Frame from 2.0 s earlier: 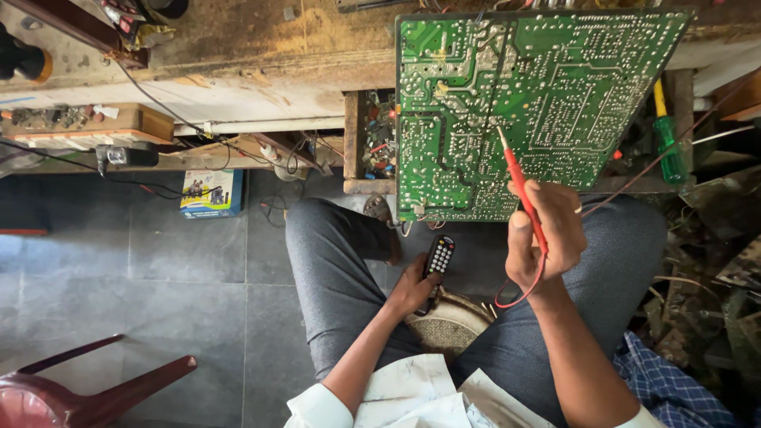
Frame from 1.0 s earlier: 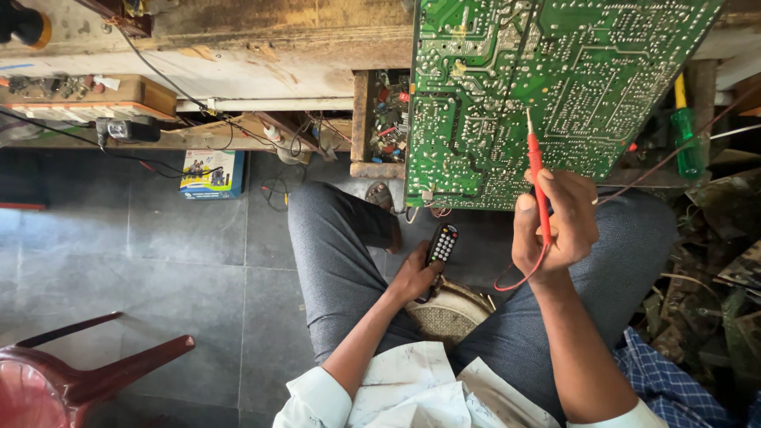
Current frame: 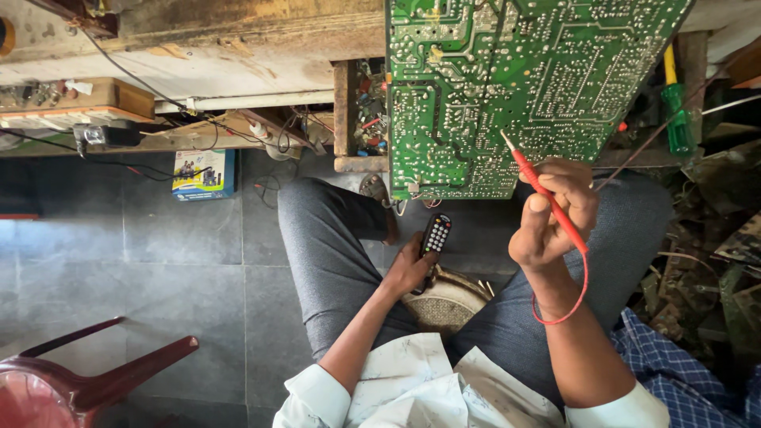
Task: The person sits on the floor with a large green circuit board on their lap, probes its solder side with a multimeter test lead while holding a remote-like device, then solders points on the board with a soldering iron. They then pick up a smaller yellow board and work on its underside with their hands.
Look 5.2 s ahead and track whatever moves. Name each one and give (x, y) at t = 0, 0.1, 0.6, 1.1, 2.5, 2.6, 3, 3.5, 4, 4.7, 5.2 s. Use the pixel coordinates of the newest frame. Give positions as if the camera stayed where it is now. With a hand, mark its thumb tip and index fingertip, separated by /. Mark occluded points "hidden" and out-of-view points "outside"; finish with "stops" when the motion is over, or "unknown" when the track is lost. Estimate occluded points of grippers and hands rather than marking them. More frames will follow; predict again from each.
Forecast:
red multimeter test probe: (547, 196) (547, 201) (550, 201) (551, 209) (583, 228) (586, 230) (591, 227) (600, 234) (543, 293) (696, 272) (688, 200)
black remote control: (432, 246) (432, 246) (432, 247) (431, 249) (437, 254) (438, 254) (440, 253) (440, 253) (475, 268) (676, 203) (661, 131)
left hand: (436, 253)/(432, 246) (436, 253)/(434, 244) (438, 254)/(434, 245) (439, 254)/(439, 242) (445, 256)/(443, 242) (446, 257)/(443, 244) (448, 257)/(446, 245) (447, 259)/(445, 244) (478, 266)/(480, 255) (518, 295)/(522, 273) (504, 287)/(509, 278)
right hand: (533, 193)/(548, 177) (530, 191)/(548, 181) (532, 187)/(543, 162) (529, 183)/(550, 167) (558, 197)/(577, 182) (561, 199)/(581, 185) (567, 200)/(590, 183) (580, 210)/(600, 184) (499, 286)/(529, 246) (648, 236)/(708, 216) (650, 169)/(704, 150)

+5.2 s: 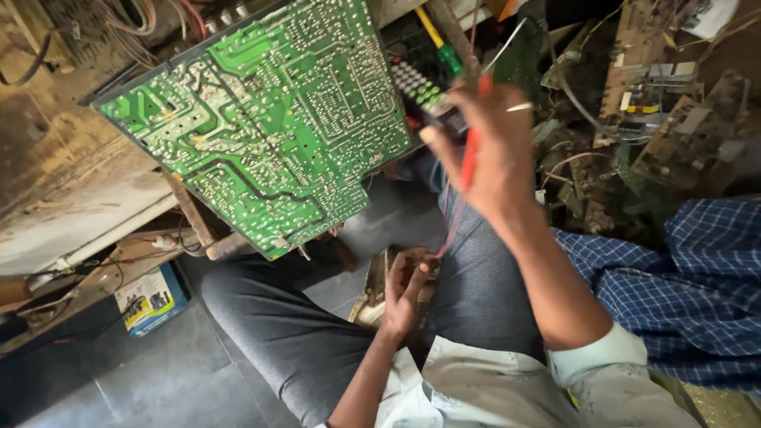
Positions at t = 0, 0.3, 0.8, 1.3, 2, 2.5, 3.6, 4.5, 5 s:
red multimeter test probe: (473, 137) (561, 74) (611, 193) (441, 281) (403, 209) (416, 190) (391, 216) (372, 235) (362, 239)
left hand: (424, 266)/(427, 256) (423, 262)/(425, 254) (409, 257)/(416, 248) (353, 250)/(379, 242) (435, 304)/(435, 289) (403, 275)/(391, 241) (344, 228)/(356, 221) (338, 228)/(347, 223) (339, 229)/(347, 225)
right hand: (435, 126)/(457, 93) (555, 44)/(561, 40) (572, 181)/(564, 162) (406, 279)/(397, 239) (371, 189)/(370, 162) (389, 175)/(394, 134) (362, 191)/(364, 176) (349, 215)/(347, 202) (341, 216)/(340, 206)

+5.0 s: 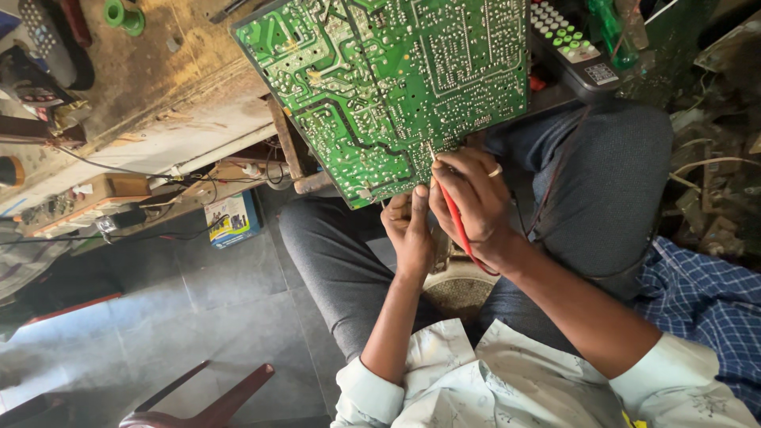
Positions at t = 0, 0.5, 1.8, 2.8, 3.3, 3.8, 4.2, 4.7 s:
red multimeter test probe: (452, 206) (450, 206) (476, 189) (471, 193) (450, 212) (466, 203) (469, 194) (469, 194)
left hand: (421, 191)/(430, 188) (420, 191)/(430, 184) (449, 216)/(453, 208) stops

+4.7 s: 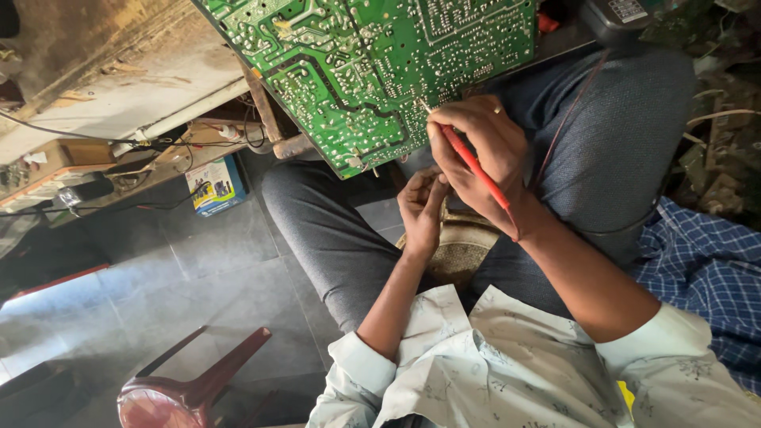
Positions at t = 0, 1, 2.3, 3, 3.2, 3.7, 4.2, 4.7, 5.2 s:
red multimeter test probe: (468, 158) (466, 158) (461, 160) (469, 156) (471, 158) (447, 167) (444, 170) (451, 168) (480, 147)
left hand: (443, 177)/(448, 168) (410, 157)/(432, 155) (409, 156)/(427, 167) (408, 156)/(430, 152) (408, 156)/(429, 147) (409, 154)/(428, 165) (411, 157)/(428, 163) (410, 156)/(429, 163) (412, 157)/(433, 148)
right hand: (432, 124)/(436, 111) (428, 126)/(433, 114) (425, 123)/(431, 114) (430, 121)/(435, 110) (431, 124)/(435, 111) (423, 126)/(430, 124) (419, 128)/(427, 130) (423, 126)/(433, 127) (432, 120)/(446, 102)

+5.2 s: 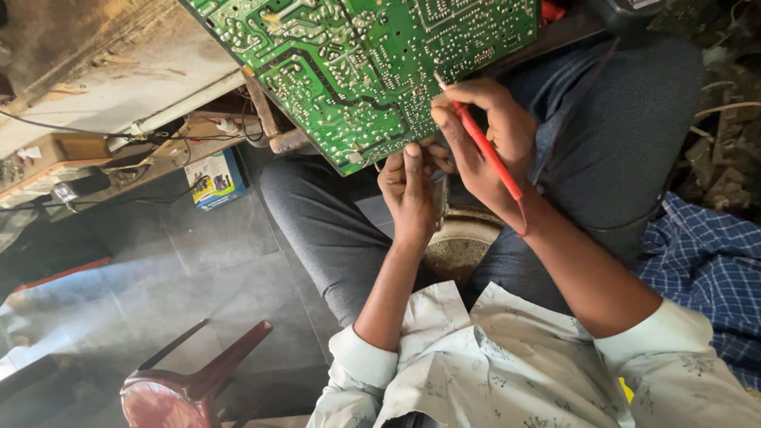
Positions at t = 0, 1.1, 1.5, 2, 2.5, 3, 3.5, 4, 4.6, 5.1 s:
red multimeter test probe: (482, 140) (459, 160) (459, 158) (477, 152) (456, 171) (453, 171) (445, 175) (451, 166) (451, 167) (447, 172)
left hand: (412, 151)/(433, 141) (410, 148)/(429, 158) (411, 148)/(429, 156) (412, 148)/(431, 139) (411, 149)/(423, 139) (411, 149)/(425, 142) stops
right hand: (433, 113)/(447, 94) (428, 120)/(433, 114) (429, 119)/(433, 115) (442, 115)/(450, 104) (418, 133)/(425, 127) (415, 134)/(425, 133) (412, 140)/(417, 132) (413, 130)/(423, 128) (414, 134)/(424, 133) (408, 138)/(417, 135)

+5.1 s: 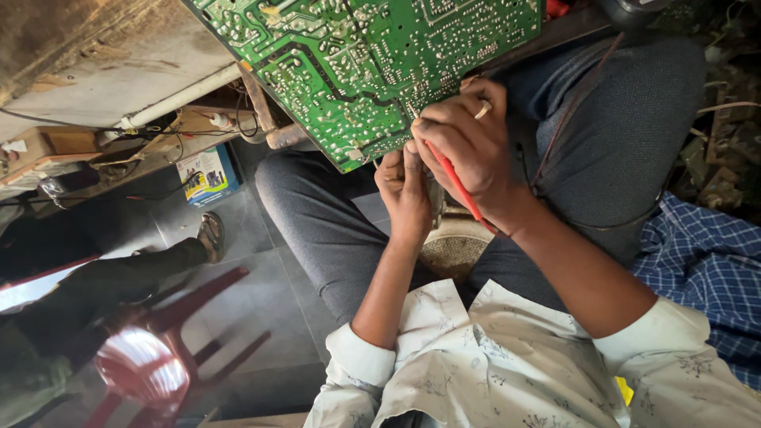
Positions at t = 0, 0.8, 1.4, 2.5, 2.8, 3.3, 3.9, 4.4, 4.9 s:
red multimeter test probe: (449, 170) (485, 147) (494, 140) (469, 148) (468, 147) (461, 153) (455, 154) (454, 154) (462, 153)
right hand: (411, 135)/(421, 132) (444, 115)/(455, 100) (454, 107)/(465, 91) (431, 115)/(439, 102) (430, 114)/(438, 101) (425, 116)/(435, 104) (417, 120)/(424, 107) (416, 122)/(425, 108) (426, 117)/(436, 108)

